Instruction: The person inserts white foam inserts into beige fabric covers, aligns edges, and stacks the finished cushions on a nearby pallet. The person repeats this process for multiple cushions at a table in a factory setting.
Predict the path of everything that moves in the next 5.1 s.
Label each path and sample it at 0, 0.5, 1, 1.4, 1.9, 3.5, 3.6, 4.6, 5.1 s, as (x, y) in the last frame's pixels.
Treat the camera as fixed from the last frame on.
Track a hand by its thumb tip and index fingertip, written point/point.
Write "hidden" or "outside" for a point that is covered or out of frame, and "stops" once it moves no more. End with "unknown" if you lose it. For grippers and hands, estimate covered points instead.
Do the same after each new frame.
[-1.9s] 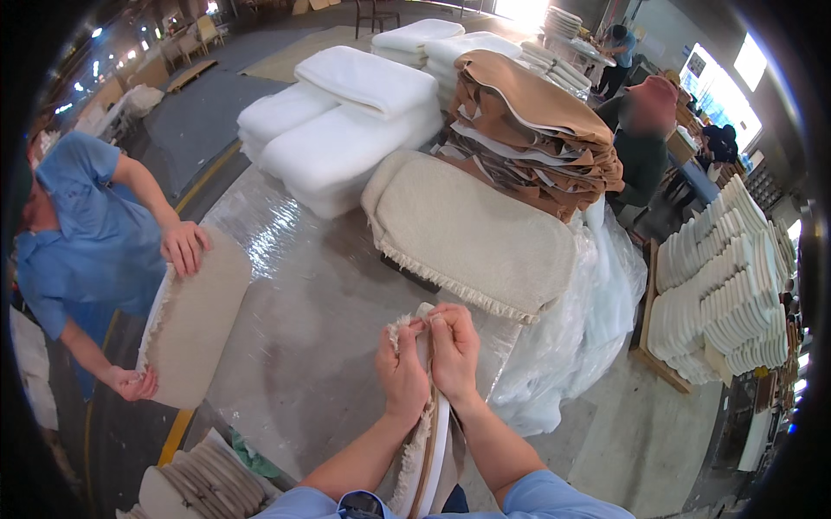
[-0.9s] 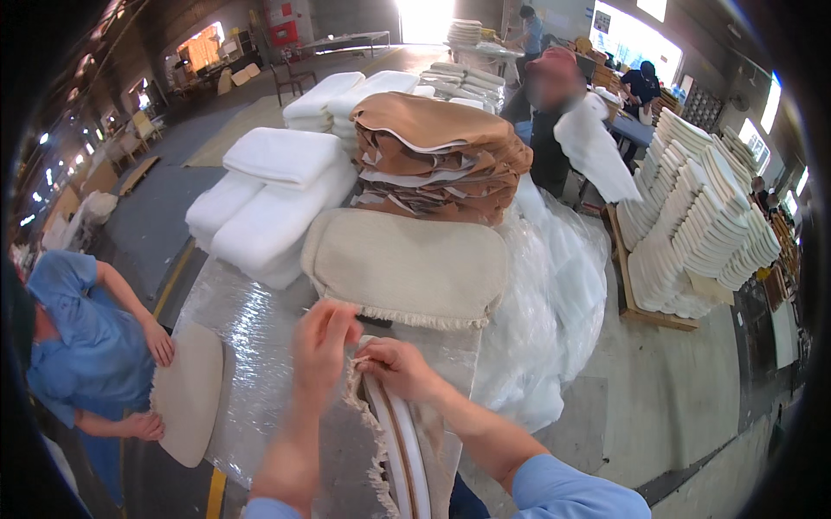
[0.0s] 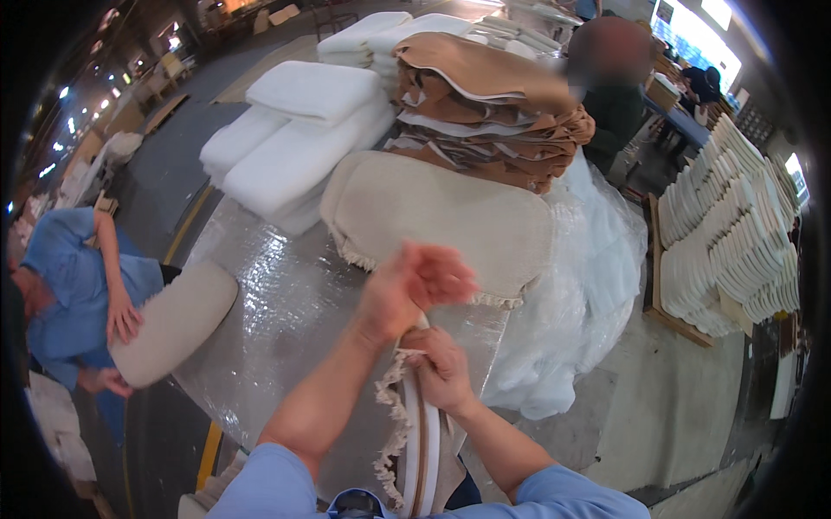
beige fabric-covered cushion: (418, 428) (419, 419) (423, 420) (420, 417) (425, 413) (425, 410) (426, 411) (427, 405) (431, 417)
left hand: (399, 238)/(452, 255) (412, 295)/(435, 318) (424, 296)/(438, 326) (418, 290)/(437, 315) (418, 287)/(443, 318) (417, 340)/(414, 310) (414, 336)/(414, 310) (393, 299)/(403, 308) (436, 267)/(467, 266)
right hand: (408, 353)/(405, 348) (413, 356)/(413, 356) (423, 360)/(420, 359) (422, 352)/(419, 353) (424, 353)/(421, 348) (432, 333)/(431, 294) (432, 329)/(430, 292) (423, 335)/(417, 326) (442, 342)/(438, 339)

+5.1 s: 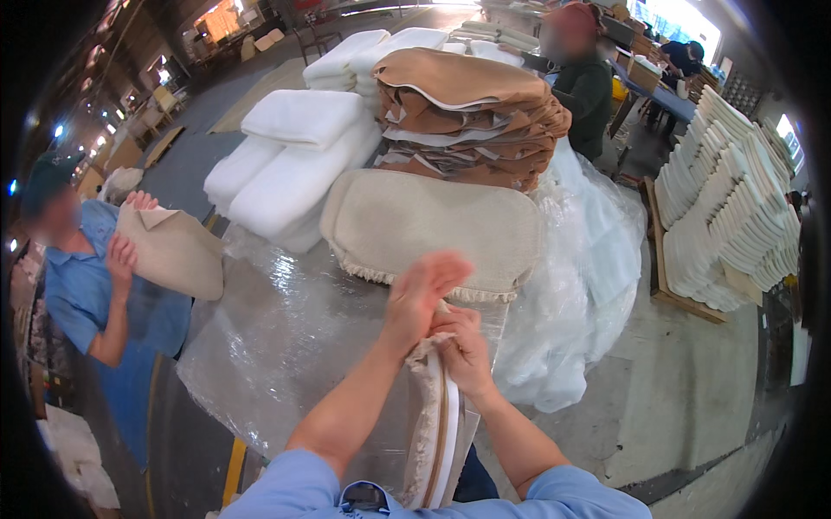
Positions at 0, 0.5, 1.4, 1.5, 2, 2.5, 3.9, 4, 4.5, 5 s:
beige fabric-covered cushion: (435, 409) (472, 416) (403, 394) (404, 393) (396, 397) (407, 389) (376, 421) (370, 411) (410, 400) (390, 436)
left hand: (422, 268)/(453, 264) (397, 460)/(410, 461) (318, 420)/(314, 412) (317, 421)/(314, 414) (320, 419)/(319, 412) (323, 412)/(324, 406) (264, 401)/(293, 393) (270, 379)/(297, 364) (361, 391)/(371, 386) (417, 433)/(426, 432)
right hand: (439, 338)/(435, 335) (550, 313)/(529, 313) (423, 407)/(435, 363) (408, 433)/(415, 390) (443, 355)/(454, 319) (368, 457)/(355, 425) (460, 449)/(463, 414) (433, 460)/(437, 414) (435, 450)/(442, 424) (427, 468)/(458, 428)

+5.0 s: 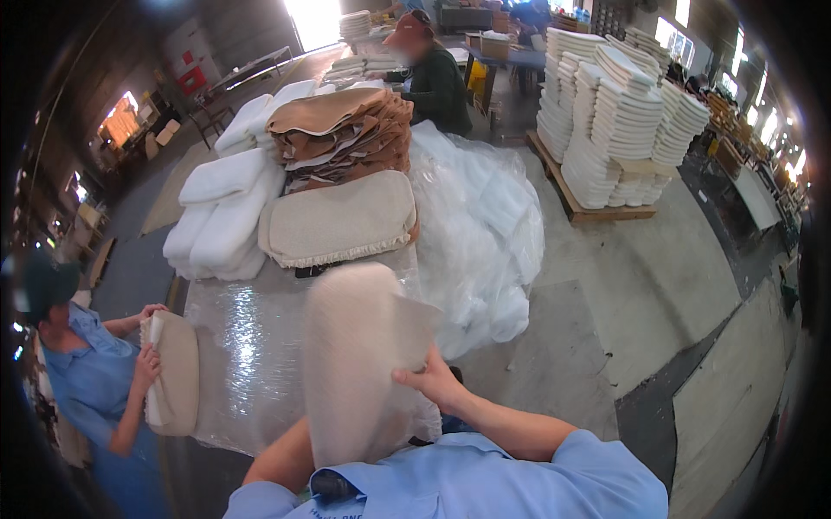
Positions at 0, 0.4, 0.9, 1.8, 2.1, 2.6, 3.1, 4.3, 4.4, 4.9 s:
beige fabric-covered cushion: (360, 367) (408, 379) (437, 378) (438, 391) (443, 394) (447, 396) (454, 393) (418, 409) stops
left hand: (381, 359)/(392, 364) (400, 372)/(397, 377) (408, 346)/(402, 355) (409, 349)/(401, 355) (420, 341)/(412, 353) (419, 343)/(411, 356) (433, 337)/(425, 348) (363, 405)/(363, 411) (365, 405)/(365, 414) (365, 404)/(369, 419)
right hand: (395, 376)/(410, 341) (420, 391)/(423, 377) (449, 372)/(446, 365) (443, 357)/(432, 358) (436, 341)/(428, 344) (436, 350)/(429, 357) (443, 349)/(437, 357) (393, 375)/(384, 365) (395, 377)/(396, 370) (391, 370)/(397, 366)

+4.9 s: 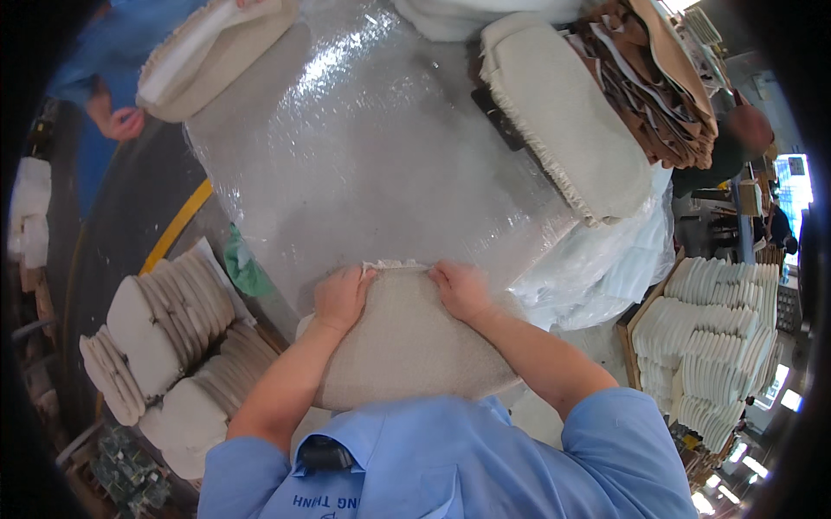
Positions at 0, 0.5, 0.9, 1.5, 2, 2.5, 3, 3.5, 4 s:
beige fabric-covered cushion: (405, 337) (407, 335) (402, 334) (408, 322) (409, 315) (431, 240) (430, 237) (425, 245) (415, 219)
left hand: (373, 271)/(357, 282) (354, 288)/(339, 286) (317, 264)/(313, 253) (325, 317)/(297, 284) (315, 283)/(286, 251) (448, 133)/(444, 91) (434, 286)/(429, 243) (350, 331)/(332, 306) (327, 266)/(310, 241)
right hand: (429, 273)/(436, 273) (451, 273)/(457, 270) (451, 282)/(453, 258) (391, 341)/(385, 306) (478, 296)/(494, 270) (425, 315)/(424, 297) (433, 294)/(432, 288) (438, 167)/(453, 133) (400, 232)/(415, 186)

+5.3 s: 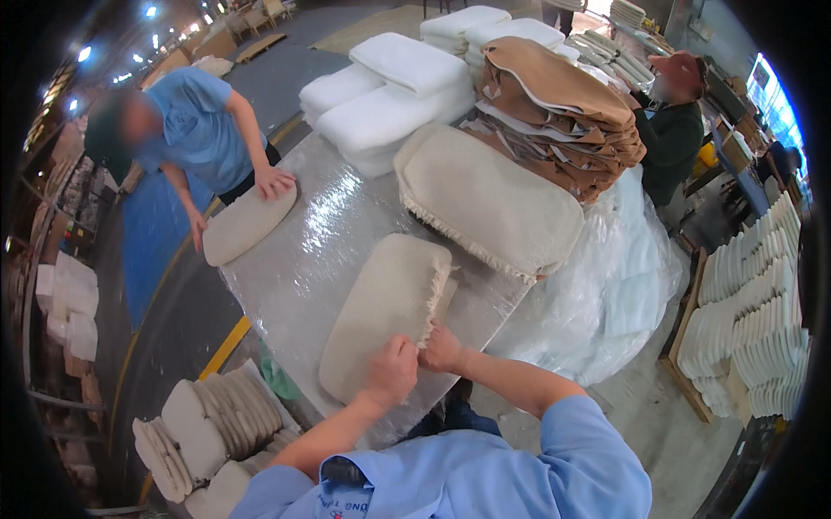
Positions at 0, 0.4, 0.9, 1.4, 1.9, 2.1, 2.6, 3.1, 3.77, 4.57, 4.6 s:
beige fabric-covered cushion: (386, 318) (395, 323) (405, 329) (409, 326) (411, 325) (405, 326) (405, 329) (405, 328) (407, 330) (400, 327) (400, 328)
left hand: (412, 357)/(409, 354) (432, 354)/(431, 351) (409, 245)/(412, 234) (407, 248)/(412, 234) (410, 247)/(413, 234) (406, 245)/(410, 233) (404, 246)/(409, 233) (406, 245)/(411, 233) (408, 247)/(413, 234) (437, 340)/(438, 307) (441, 351)/(445, 317)

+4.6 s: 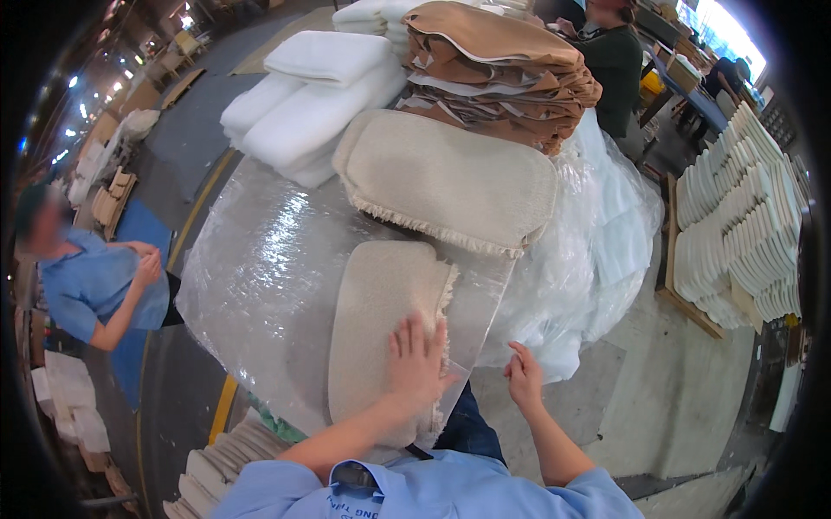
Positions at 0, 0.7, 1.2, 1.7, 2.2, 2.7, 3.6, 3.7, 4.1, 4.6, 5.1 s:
beige fabric-covered cushion: (388, 340) (383, 335) (389, 341) (391, 338) (392, 338) (390, 339) (401, 332) (404, 331) (404, 325) (397, 332) (403, 333)
white batting scrap: hidden hidden hidden hidden hidden (460, 341) (486, 379) (488, 375) (521, 371) (469, 315) (461, 322)
left hand: (440, 352)/(432, 314) (435, 351)/(447, 323) (369, 263)/(361, 242) (372, 261)/(365, 239) (371, 258)/(363, 235) (368, 259)/(362, 237) (382, 313)/(367, 283) (401, 354)/(386, 322) (415, 381)/(400, 347) (386, 255)/(376, 230) (400, 261)/(396, 236)
right hand: (511, 359)/(507, 350) (429, 358)/(412, 340) (407, 357)/(390, 330) (447, 367)/(433, 350) (440, 352)/(444, 346) (477, 365)/(473, 360) (492, 408)/(498, 366) (469, 405)/(472, 364) (546, 329)/(545, 318) (447, 279)/(449, 255) (471, 336)/(465, 328)

